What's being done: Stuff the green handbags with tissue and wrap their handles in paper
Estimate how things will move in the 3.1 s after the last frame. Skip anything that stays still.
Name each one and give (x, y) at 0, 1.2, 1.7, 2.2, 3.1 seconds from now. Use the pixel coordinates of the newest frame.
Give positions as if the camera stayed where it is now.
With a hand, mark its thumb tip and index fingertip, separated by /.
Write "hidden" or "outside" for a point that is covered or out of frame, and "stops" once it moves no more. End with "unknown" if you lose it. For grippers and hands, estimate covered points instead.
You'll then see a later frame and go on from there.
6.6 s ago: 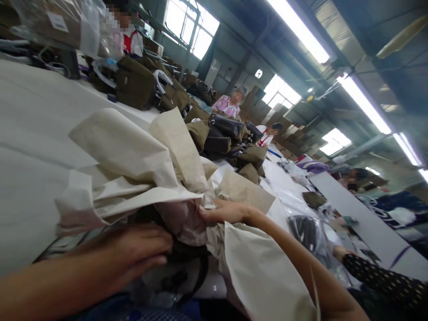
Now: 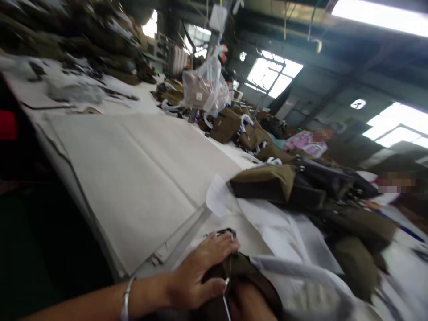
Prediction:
olive green handbag: (237, 287) (225, 293) (230, 309) (261, 296) (261, 296)
left hand: (226, 292)/(237, 246) (212, 244)/(218, 235) (219, 233)/(213, 225) unknown
right hand: (214, 294)/(210, 269) (216, 311)/(199, 291) (251, 320)/(229, 295) outside unknown

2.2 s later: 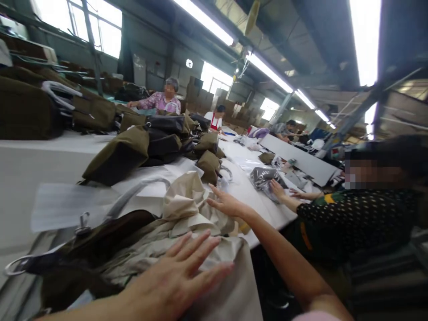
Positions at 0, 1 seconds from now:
crumpled beige tissue paper: (187, 234) (189, 212)
left hand: outside/(233, 266) (170, 226)/(194, 198)
right hand: (206, 202)/(209, 185) (213, 214)/(193, 207)

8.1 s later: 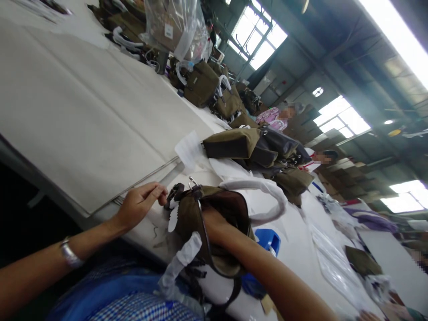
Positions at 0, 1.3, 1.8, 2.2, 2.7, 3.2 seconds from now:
left hand: (165, 186)/(167, 195) (160, 182)/(160, 171) (125, 174)/(120, 173) (124, 170)/(121, 170) (121, 178)/(118, 179) (128, 176)/(121, 175)

